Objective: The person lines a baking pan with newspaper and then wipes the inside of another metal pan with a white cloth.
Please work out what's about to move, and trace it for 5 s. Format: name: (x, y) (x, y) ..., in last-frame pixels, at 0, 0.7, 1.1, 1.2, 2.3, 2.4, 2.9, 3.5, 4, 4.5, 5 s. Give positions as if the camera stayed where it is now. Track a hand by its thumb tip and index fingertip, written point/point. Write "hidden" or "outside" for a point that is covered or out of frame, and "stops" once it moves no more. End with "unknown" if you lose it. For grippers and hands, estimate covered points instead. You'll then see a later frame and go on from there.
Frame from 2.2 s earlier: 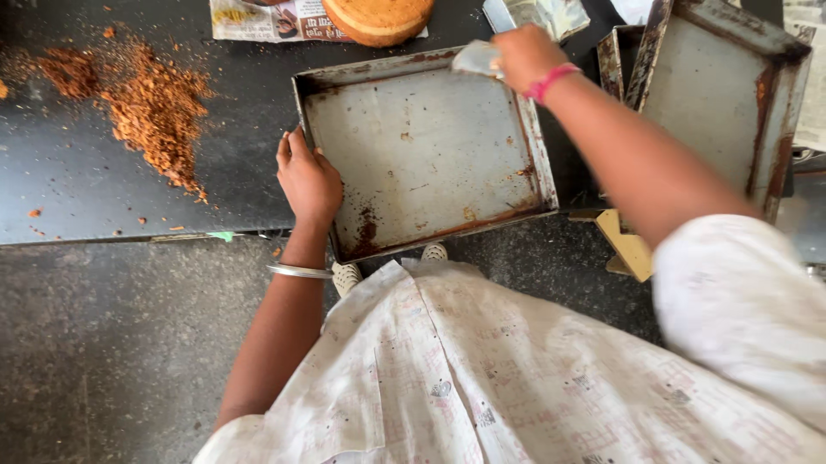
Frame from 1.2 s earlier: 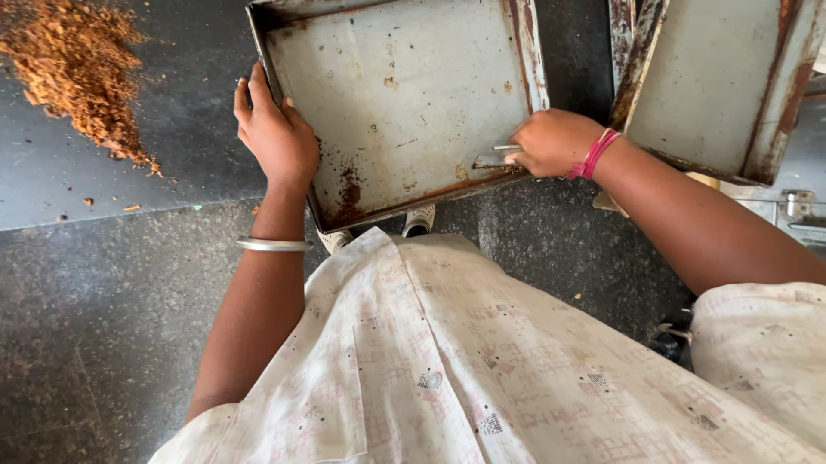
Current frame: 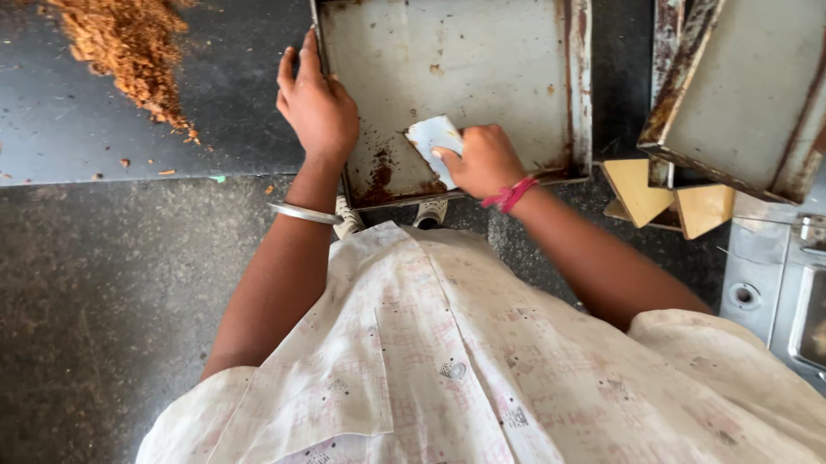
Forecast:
rectangular metal baking pan: (452, 88) (461, 92) (465, 95) (470, 100) (465, 101) (464, 96) (455, 92) (457, 99) (455, 97) (456, 102) (454, 105)
flat square scraper: (436, 144) (405, 168) (561, 184) (522, 189) (482, 189) (477, 189) (432, 100) (341, 179) (450, 189) (451, 198) (467, 131)
left hand: (326, 85)/(310, 36) (341, 81)/(305, 30) (341, 81)/(312, 32) (342, 83)/(313, 32) (328, 79)/(290, 24) (327, 83)/(291, 22) (333, 73)/(306, 42) (327, 64)/(318, 45) (336, 70)/(313, 36) (339, 72)/(320, 39) (329, 138)/(314, 122)
right hand: (450, 152)/(467, 159) (412, 177)/(421, 169) (570, 182)/(542, 179) (536, 187)/(502, 193) (482, 191)/(462, 196) (484, 189)/(466, 189) (433, 120)/(436, 92) (362, 176)/(357, 170) (457, 179)/(437, 189) (474, 180)/(446, 194) (504, 119)/(490, 109)

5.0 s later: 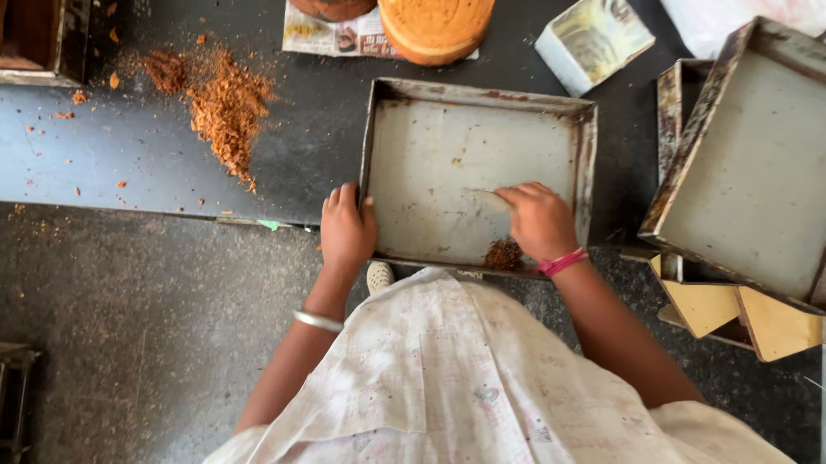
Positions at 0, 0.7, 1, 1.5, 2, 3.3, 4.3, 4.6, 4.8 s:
rectangular metal baking pan: (478, 178) (447, 204) (430, 210) outside outside (282, 73) (524, 194) stops
flat square scraper: (488, 200) (537, 161) (526, 157) (469, 135) (390, 129) (600, 205) (556, 86) (534, 56) (534, 56)
left hand: (369, 199)/(359, 186) (341, 252)/(332, 241) (349, 279)/(336, 257) outside outside (167, 165)/(166, 129) (402, 198)/(385, 176) (399, 199)/(405, 155) (400, 196)/(410, 151)
right hand: (520, 191)/(508, 182) (534, 174)/(530, 162) (523, 160)/(515, 150) (464, 134)/(457, 111) (386, 129)/(388, 113) (599, 205)/(604, 186) (567, 97)/(561, 89) (575, 88)/(569, 82) (660, 59)/(644, 38)

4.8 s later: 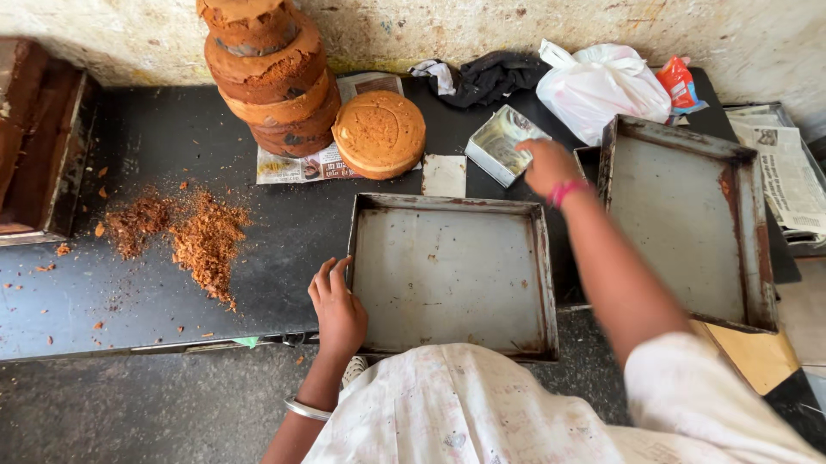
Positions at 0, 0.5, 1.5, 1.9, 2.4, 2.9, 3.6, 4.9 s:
rectangular metal baking pan: (449, 277) (448, 276) (436, 258) (446, 265) (442, 264) (441, 261) (447, 257) (412, 207)
small white cloth wad: hidden hidden (463, 225) (412, 291) (462, 272) (485, 216) (391, 314) (384, 290)
left hand: (344, 299)/(346, 259) (342, 304)/(340, 265) (343, 250)/(327, 224) (352, 251)/(340, 226) (352, 249)/(340, 225) (351, 249)/(338, 225) (352, 247)/(342, 229) (317, 202)/(288, 156)
right hand: (535, 161)/(520, 148) (533, 166)/(512, 164) (467, 243)/(463, 228) (425, 305)/(416, 289) (459, 259)/(462, 259) (476, 222)/(482, 215) (403, 314)/(393, 309) (360, 310)/(369, 294)

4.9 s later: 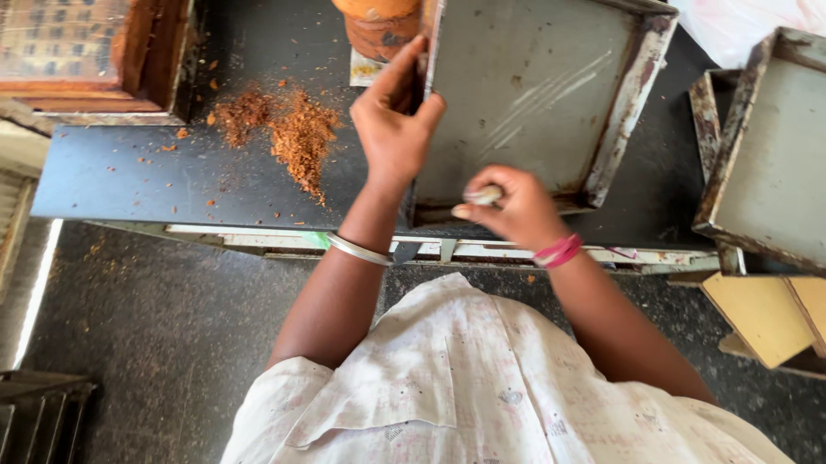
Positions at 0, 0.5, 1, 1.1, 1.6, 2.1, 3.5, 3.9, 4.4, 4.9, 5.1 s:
rectangular metal baking pan: (536, 103) (536, 99) (565, 99) (571, 103) (599, 76) outside (524, 53) (587, 6) (578, 16) (580, 38) (598, 42)
small white cloth wad: (484, 196) hidden hidden hidden (580, 186) hidden hidden hidden (608, 142) hidden hidden
left hand: (438, 90)/(418, 37) (424, 106)/(410, 58) (477, 88)/(466, 35) (475, 88)/(466, 34) (472, 66)/outside (422, 121)/(388, 81) (430, 91)/(425, 37) outside (441, 16)/outside (463, 18)/outside outside
right hand: (459, 212)/(468, 199) (515, 224)/(506, 214) (467, 238)/(458, 219) (507, 225)/(496, 213) (587, 204)/(576, 185) (485, 203)/(477, 175) (586, 175)/(566, 166) (594, 148)/(580, 133) (556, 171)/(547, 154) (619, 158)/(607, 145) (619, 161)/(605, 148)

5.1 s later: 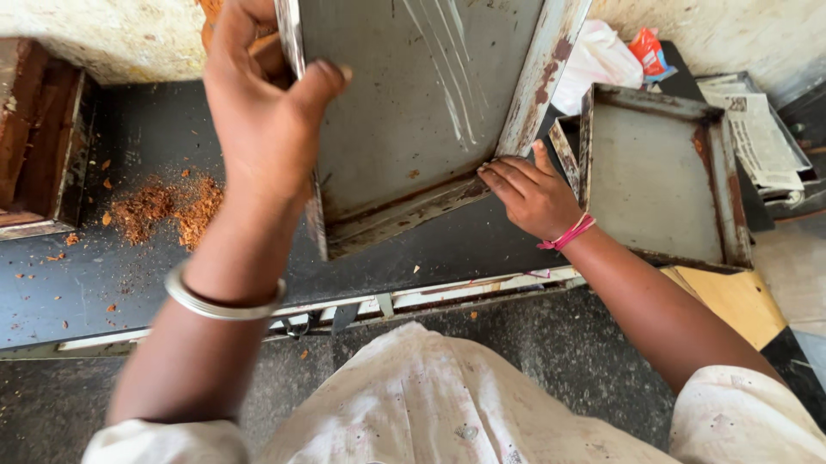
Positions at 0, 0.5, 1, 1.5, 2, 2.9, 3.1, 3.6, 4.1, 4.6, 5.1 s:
rectangular metal baking pan: (419, 90) (189, 39) (302, 43) (420, 73) (419, 110) (294, 21) (356, 43) (444, 42) (419, 51) (374, 70) (391, 100)
small white cloth wad: hidden hidden (371, 226) hidden hidden hidden (420, 210) hidden hidden hidden hidden
left hand: (334, 67)/(306, 21) (306, 175)/(275, 144) (302, 177)/(217, 140) (329, 153)/(259, 84) (326, 167)/(282, 100) (321, 146)/(290, 115) (297, 148)/(291, 117) (334, 159)/(320, 102) (306, 158)/(327, 117) (332, 150)/(283, 108) (328, 147)/(310, 105)
right hand: (499, 182)/(485, 173) (408, 215)/(386, 199) (363, 247)/(367, 229) (374, 235)/(363, 223) (513, 185)/(496, 178) (398, 218)/(392, 207) (409, 227)/(414, 211) (271, 66)/(198, 20) (354, 169)/(301, 146) (395, 273)/(395, 223) (495, 179)/(479, 172)

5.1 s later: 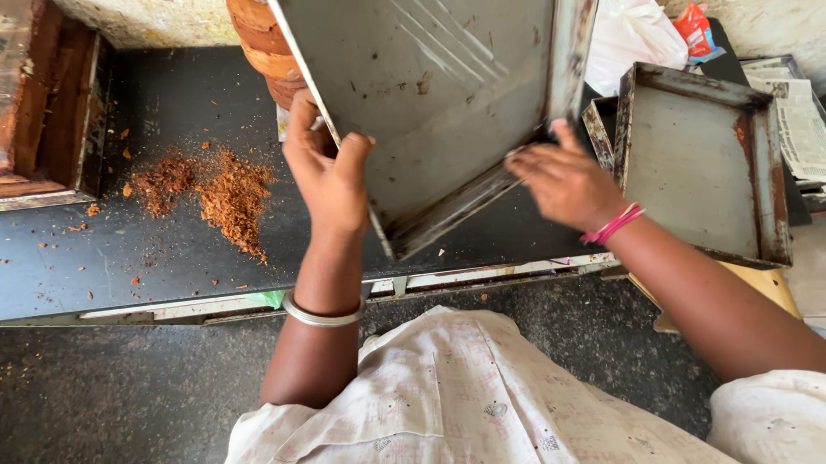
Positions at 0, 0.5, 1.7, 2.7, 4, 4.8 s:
rectangular metal baking pan: (432, 90) (440, 99) (380, 200) (399, 228) stops
left hand: (360, 138)/(342, 90) (374, 130)/(364, 101) (321, 244)/(323, 227) (338, 258)/(344, 259) stops
right hand: (529, 179)/(512, 169) (433, 256)/(428, 237) (553, 203)/(560, 205) (525, 128)/(543, 123) (537, 123)/(538, 130) (561, 119)/(533, 131)

